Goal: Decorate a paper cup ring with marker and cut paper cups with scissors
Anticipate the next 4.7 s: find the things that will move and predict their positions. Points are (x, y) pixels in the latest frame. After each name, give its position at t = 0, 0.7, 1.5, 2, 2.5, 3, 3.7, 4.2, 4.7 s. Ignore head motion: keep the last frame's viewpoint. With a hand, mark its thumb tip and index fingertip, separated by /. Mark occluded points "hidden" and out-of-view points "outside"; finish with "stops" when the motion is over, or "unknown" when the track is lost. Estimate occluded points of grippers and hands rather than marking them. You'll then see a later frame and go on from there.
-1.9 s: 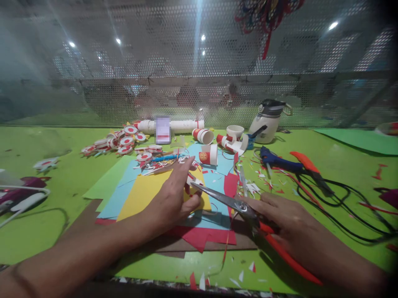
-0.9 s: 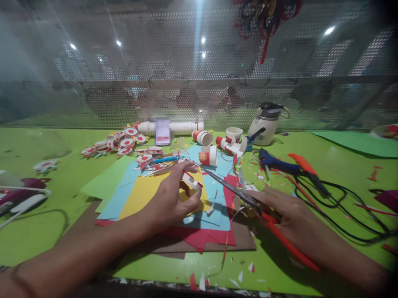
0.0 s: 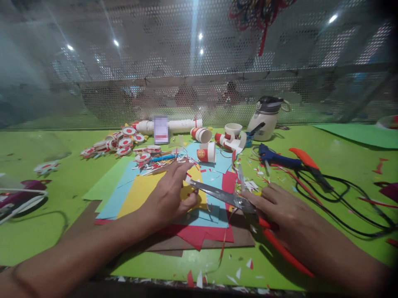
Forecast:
scissors with red and yellow handles: (243, 203) (243, 205) (242, 206) (242, 206) (241, 205) (243, 207) (252, 194) (252, 192) (253, 190)
short white and red paper cup base: (190, 182) (191, 182) (188, 181) (189, 181) (188, 180) (188, 180) (194, 183) (195, 190) (194, 187)
left hand: (191, 190)/(196, 166) (194, 191)/(197, 161) (193, 190)/(192, 156) (193, 190)/(191, 157) (192, 189)/(192, 157) (192, 188)/(193, 158) (200, 190)/(202, 167) (197, 199)/(200, 177) (188, 184)/(203, 171)
right hand: (263, 211)/(242, 202) (263, 215)/(241, 205) (263, 217)/(243, 208) (261, 216)/(241, 205) (257, 216)/(240, 203) (258, 218)/(238, 203) (254, 206)/(243, 195) (263, 200)/(247, 186) (271, 197)/(251, 179)

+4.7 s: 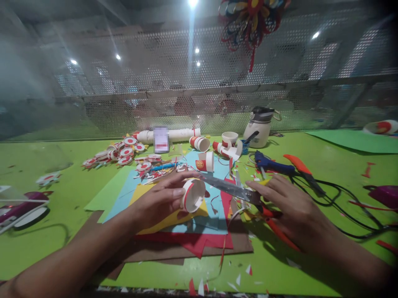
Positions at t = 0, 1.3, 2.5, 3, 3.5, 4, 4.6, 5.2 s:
short white and red paper cup base: (193, 195) (188, 202) (192, 205) stops
left hand: (188, 192)/(201, 179) (182, 186)/(202, 198) (184, 189)/(203, 203) (185, 188)/(206, 200) (185, 187)/(203, 198) (185, 188)/(202, 200) stops
right hand: (266, 202)/(247, 186) (263, 209)/(241, 192) (265, 203)/(242, 192) stops

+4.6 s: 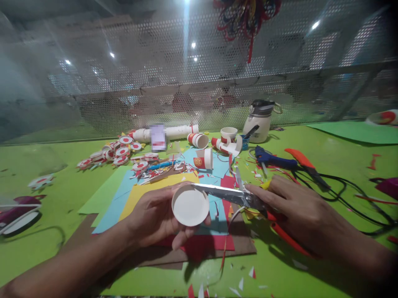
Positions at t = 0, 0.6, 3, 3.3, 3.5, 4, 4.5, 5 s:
scissors with red and yellow handles: (249, 199) (250, 198) hidden (264, 195) (261, 194) (248, 190) (245, 190) (251, 185)
short white and red paper cup base: (190, 204) (190, 204) (188, 186) (186, 185) (189, 186) (194, 189) (194, 191) (191, 184)
left hand: (184, 187)/(200, 200) (185, 187)/(200, 201) (186, 193)/(198, 176) (187, 188)/(196, 173) (186, 189)/(197, 172) (190, 198)/(198, 173) (198, 202)/(202, 176) (193, 196)/(190, 176)

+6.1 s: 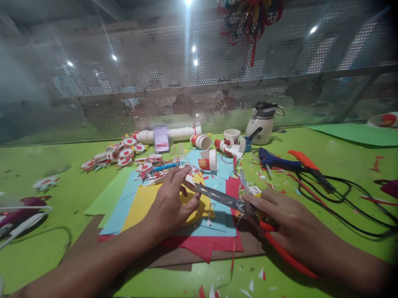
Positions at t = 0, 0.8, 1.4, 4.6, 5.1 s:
scissors with red and yellow handles: (245, 207) (239, 206) (241, 208) hidden (252, 199)
left hand: (193, 192)/(194, 170) (189, 187)/(189, 160) (192, 192)/(193, 162) (193, 192)/(195, 169) (195, 192)/(196, 165)
right hand: (262, 218)/(244, 207) (254, 220)/(239, 209) (263, 221)/(244, 210) unknown

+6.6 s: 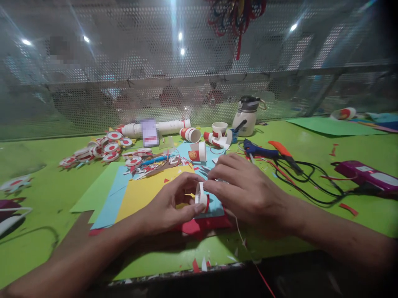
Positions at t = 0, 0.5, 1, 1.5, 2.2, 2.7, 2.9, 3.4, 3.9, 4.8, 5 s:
scissors with red and yellow handles: (219, 176) (205, 171) (205, 171) (205, 171) (232, 193) (232, 192) (240, 187) (205, 153) (212, 165) (221, 168) (221, 161)
short white and red paper cup base: (202, 198) (202, 198) (202, 198) (196, 188) (178, 167) (175, 164) (176, 164) (186, 171) (200, 178) (182, 196) (163, 158)
left hand: (204, 205)/(206, 187) (206, 205)/(208, 190) (207, 203)/(207, 191) (199, 188)/(200, 179) (187, 174)/(185, 161) (182, 168)/(182, 153) (185, 171)/(183, 154) (190, 187)/(181, 151) (196, 196)/(197, 160) (182, 204)/(193, 175) (167, 156)/(172, 150)
right hand: (215, 185)/(207, 188) (212, 188)/(207, 189) (211, 187)/(212, 193) (229, 161)/(233, 172) (248, 203)/(233, 187) (245, 200)/(234, 183) (249, 196)/(238, 180) (197, 166)/(194, 159) (204, 175)/(200, 157) (213, 183)/(207, 170) (211, 178)/(208, 165)

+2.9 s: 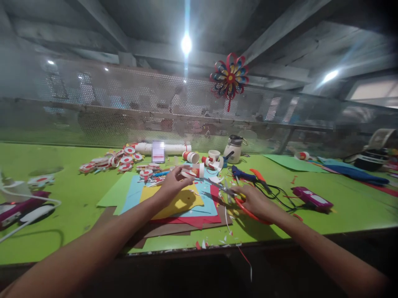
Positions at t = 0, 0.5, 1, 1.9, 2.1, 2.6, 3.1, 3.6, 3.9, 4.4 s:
scissors with red and yellow handles: (229, 192) (211, 166) (213, 175) (218, 178) (218, 174) (214, 171) (226, 161) (222, 175) (219, 182) (219, 182)
short white and red paper cup base: (188, 174) (197, 177) (204, 184) (192, 194) (182, 168) (196, 172) (197, 180) (186, 169) stops
left hand: (195, 178)/(193, 168) (198, 189)/(196, 164) (202, 195)/(204, 171) (194, 196)/(198, 182) (187, 166)/(186, 164) (199, 172)/(200, 170) (201, 186)/(201, 178) (189, 176)/(189, 162) (188, 175)/(187, 161) (185, 169)/(189, 164)
right hand: (235, 202)/(227, 191) (204, 174)/(201, 171) (206, 183)/(203, 172) (211, 189)/(207, 182) (211, 185)/(208, 178) (210, 177)/(210, 186) (227, 165)/(221, 175) (224, 190)/(222, 193) (221, 199)/(222, 201) (220, 198)/(220, 203)

